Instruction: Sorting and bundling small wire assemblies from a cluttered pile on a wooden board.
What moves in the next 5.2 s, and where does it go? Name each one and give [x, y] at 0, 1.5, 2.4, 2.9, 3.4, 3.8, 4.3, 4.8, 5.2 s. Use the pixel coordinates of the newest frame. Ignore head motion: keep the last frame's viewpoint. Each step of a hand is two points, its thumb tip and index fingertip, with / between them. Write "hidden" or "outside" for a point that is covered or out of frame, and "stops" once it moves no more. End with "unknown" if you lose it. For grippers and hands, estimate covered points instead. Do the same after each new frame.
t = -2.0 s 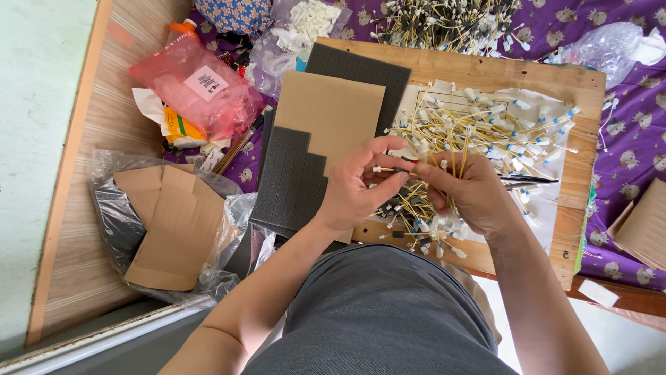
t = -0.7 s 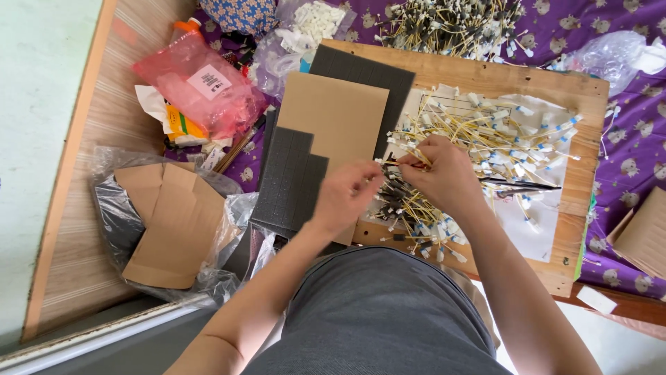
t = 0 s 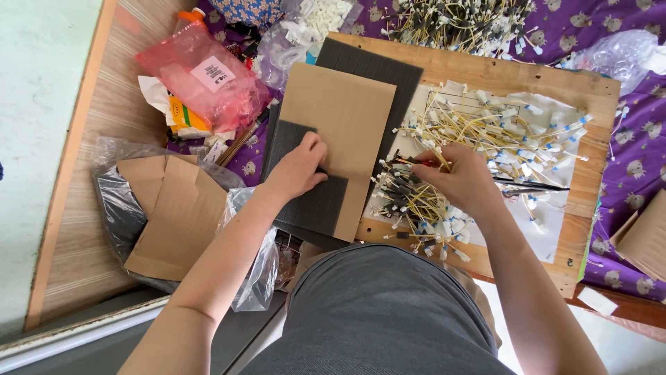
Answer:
bunch of yellow wires with white connectors: [439, 158] [438, 162] [471, 161] [458, 165] [452, 167] [484, 150] [442, 159] [429, 154] [437, 157]
small dark foam strip: [324, 159] [412, 174] [424, 165] [421, 171] [423, 183] [406, 186] hidden hidden hidden
left hand: [325, 178]/[317, 163] [415, 166]/[409, 176] [425, 175]/[414, 150] [419, 190]/[418, 130] [420, 188]/[423, 148] [413, 191]/[417, 178] [406, 150]/[403, 145] [392, 150]/[390, 155] [310, 149]/[320, 132]
right hand: [418, 169]/[420, 160] [427, 173]/[425, 171] [435, 175]/[440, 169] [435, 180]/[440, 183] [419, 189]/[421, 190] [468, 150]/[460, 164] [427, 164]/[421, 175] [411, 164]/[416, 161] [419, 168]/[426, 161]

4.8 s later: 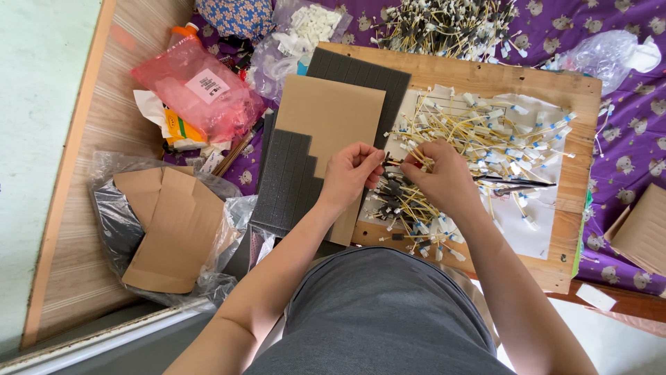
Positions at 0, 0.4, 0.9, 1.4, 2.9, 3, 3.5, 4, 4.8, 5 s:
bunch of yellow wires with white connectors: [419, 157] [428, 159] [431, 159] [433, 160] [439, 171] [439, 167] [445, 173] [437, 172] [436, 160] [413, 157]
small dark foam strip: [306, 145] [319, 144] [335, 143] [402, 171] [409, 171] [413, 174] [415, 182] [408, 177] [403, 160] hidden
left hand: [384, 154]/[382, 159] [305, 156]/[314, 140] [339, 152]/[325, 146] [400, 178]/[395, 177] [381, 147]/[398, 139] [403, 174]/[400, 138] [412, 188]/[403, 146] [406, 174]/[402, 141] [395, 168]/[396, 163] [375, 147]/[381, 141]
right hand: [403, 167]/[408, 164] [411, 171]/[417, 164] [414, 171]/[415, 163] [414, 173]/[412, 160] [426, 176]/[428, 174] [429, 176]/[430, 175] [419, 182]/[423, 180] [428, 180]/[428, 180] [420, 167]/[414, 170] [402, 161]/[402, 157]

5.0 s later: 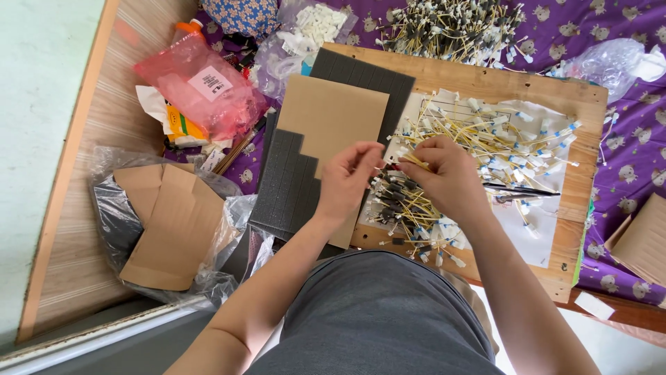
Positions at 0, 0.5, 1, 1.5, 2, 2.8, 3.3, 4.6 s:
bunch of yellow wires with white connectors: [416, 161] [424, 169] [429, 170] [433, 168] [431, 171] [437, 169] [441, 173] [428, 164]
small dark foam strip: [298, 144] [323, 153] [350, 162] [379, 173] [403, 177] [407, 166] [407, 179] hidden
left hand: [378, 151]/[384, 145] [299, 157]/[309, 139] [301, 162]/[290, 144] [369, 181]/[367, 162] [399, 183]/[395, 183] [381, 159]/[418, 181] [411, 191]/[408, 156] [393, 187]/[395, 177]
right hand: [404, 166]/[405, 161] [409, 173]/[409, 168] [416, 173]/[414, 169] [422, 176]/[414, 164] [421, 179]/[415, 165] [422, 172]/[428, 161] [419, 176]/[421, 172] [430, 168]/[422, 163]

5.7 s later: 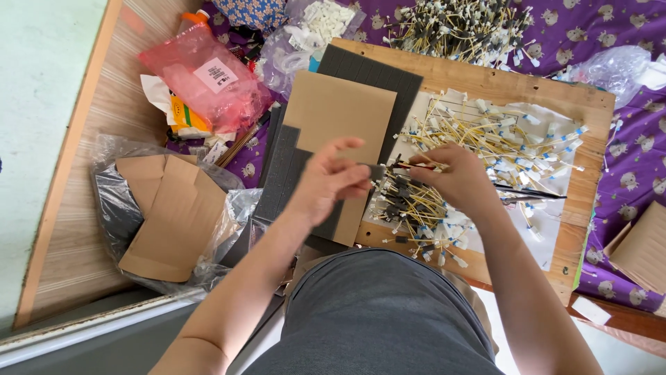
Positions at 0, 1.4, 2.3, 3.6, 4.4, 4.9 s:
bunch of yellow wires with white connectors: [429, 164] [442, 164] [454, 158] [450, 167] hidden hidden
small dark foam strip: [376, 172] [413, 175] [414, 167] [424, 175] hidden hidden
yellow wire with white connectors: hidden hidden hidden hidden [404, 162] [419, 165]
left hand: [368, 170]/[362, 146] [414, 178]/[405, 182] [393, 163]/[415, 186] [418, 184]/[420, 159] [302, 166]/[313, 145] [311, 168]/[297, 155]
right hand: [410, 172]/[410, 161] [425, 175]/[419, 166] [430, 166]/[434, 165] [437, 175]/[430, 186] [408, 168]/[403, 162] [425, 173]/[419, 158]

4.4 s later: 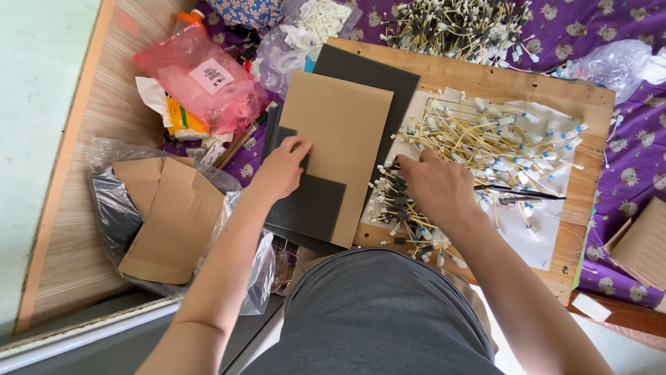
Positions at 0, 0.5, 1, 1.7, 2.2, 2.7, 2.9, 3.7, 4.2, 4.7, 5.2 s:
small dark foam strip: [299, 164] [296, 163] [406, 179] [412, 175] [418, 176] [419, 177] [421, 180] [429, 196] hidden hidden hidden
small dark foam strip: [291, 134] [291, 134] [291, 134] [291, 134] [291, 134] [291, 134] [291, 134] [291, 134] [291, 134] [319, 146] [351, 158]
yellow wire with white connectors: [401, 164] [416, 167] [410, 168] [411, 169] [417, 181] [417, 178] [420, 181] [420, 195] hidden hidden hidden
yellow wire with white connectors: hidden hidden hidden hidden hidden hidden hidden hidden hidden [476, 121] [416, 160]
left hand: [298, 169]/[309, 147] [307, 171]/[292, 158] [398, 183]/[393, 181] [406, 171]/[396, 178] [397, 158]/[421, 169] [418, 184]/[409, 162] [389, 152]/[414, 153] [425, 208]/[426, 155] [427, 200]/[435, 188] [293, 144]/[299, 127] [292, 151]/[283, 140]
right hand: [405, 170]/[400, 163] [423, 175]/[416, 160] [421, 174]/[414, 169] [421, 173]/[416, 166] [429, 187]/[428, 185] [431, 185]/[428, 183] [430, 188]/[427, 184] [430, 199]/[426, 198] [532, 132]/[521, 128] [487, 122]/[480, 120] [418, 166]/[416, 158]

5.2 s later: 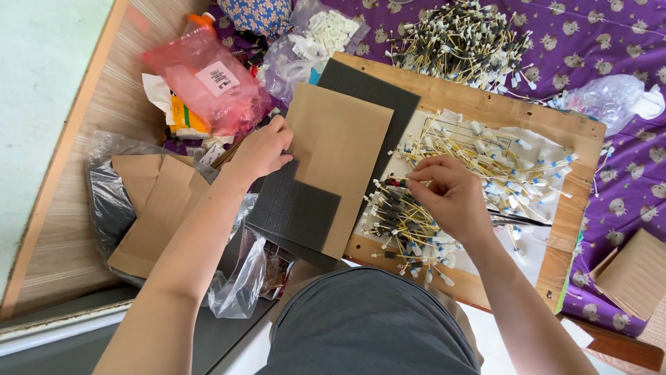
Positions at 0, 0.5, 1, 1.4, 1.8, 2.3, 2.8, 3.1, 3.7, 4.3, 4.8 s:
small dark foam strip: [345, 173] [380, 189] [405, 195] [409, 199] [415, 205] [415, 207] [411, 229] [423, 231] hidden hidden hidden
small dark foam strip: [285, 149] [285, 149] [285, 149] [285, 149] [285, 149] [285, 149] [285, 149] [285, 149] [285, 149] [284, 152] [320, 152]
yellow wire with white connectors: [408, 179] [413, 187] [409, 192] [412, 195] [419, 209] [420, 215] [417, 228] [421, 234] hidden hidden hidden
yellow wire with white connectors: hidden hidden hidden hidden hidden hidden hidden hidden [489, 179] [474, 170] [404, 185]
left hand: [289, 159]/[281, 148] [374, 199]/[365, 194] [401, 202]/[393, 206] [407, 192]/[400, 214] [386, 179]/[420, 197] [383, 182]/[403, 175] [407, 221]/[408, 186] [420, 243]/[416, 187] [352, 180]/[358, 171] [289, 164]/[285, 147] [321, 158]/[309, 156]
right hand: [410, 185]/[408, 177] [417, 193]/[410, 177] [418, 195]/[411, 185] [419, 194]/[418, 188] [427, 211]/[427, 211] [429, 221]/[427, 216] [423, 229]/[422, 231] [433, 227]/[425, 228] [494, 181]/[486, 176] [473, 167]/[473, 167] [407, 187]/[407, 184]

